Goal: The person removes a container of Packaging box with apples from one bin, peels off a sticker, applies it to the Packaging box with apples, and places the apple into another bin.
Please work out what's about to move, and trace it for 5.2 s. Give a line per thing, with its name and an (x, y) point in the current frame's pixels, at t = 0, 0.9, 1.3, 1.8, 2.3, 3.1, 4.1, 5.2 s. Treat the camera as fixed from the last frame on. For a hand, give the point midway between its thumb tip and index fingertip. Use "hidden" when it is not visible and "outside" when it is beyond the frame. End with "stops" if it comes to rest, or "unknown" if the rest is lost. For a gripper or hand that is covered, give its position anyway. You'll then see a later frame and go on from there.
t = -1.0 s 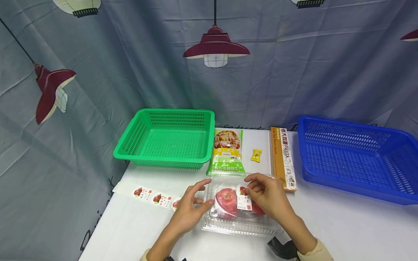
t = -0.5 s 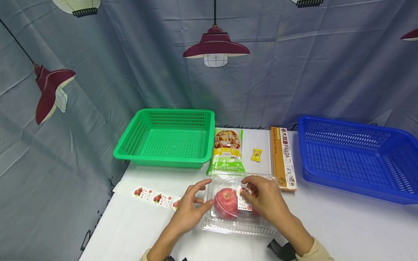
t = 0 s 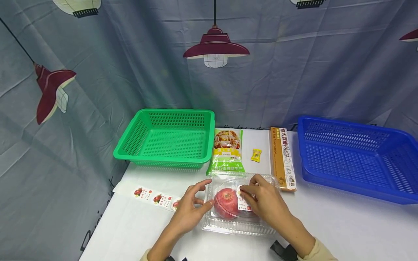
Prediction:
white fruit label sticker: (244, 199) (244, 198) (244, 196) (245, 197) (245, 197) (245, 197) (245, 197) (244, 191)
right hand: (245, 194) (249, 204) (242, 206) (252, 217) (267, 207) (302, 200) (348, 183) (352, 187)

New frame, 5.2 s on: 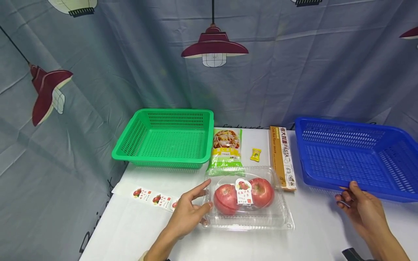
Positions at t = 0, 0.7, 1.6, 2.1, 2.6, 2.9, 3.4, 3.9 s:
clear plastic box with two apples: (246, 198) (260, 188) (287, 172) (312, 161) (336, 156) (347, 153) (356, 155) (357, 157)
white fruit label sticker: (244, 191) (258, 181) (284, 164) (309, 152) (334, 146) (346, 143) (361, 146) (364, 149)
left hand: (215, 193) (228, 182) (252, 163) (275, 151) (298, 143) (312, 140) (328, 139) (335, 141)

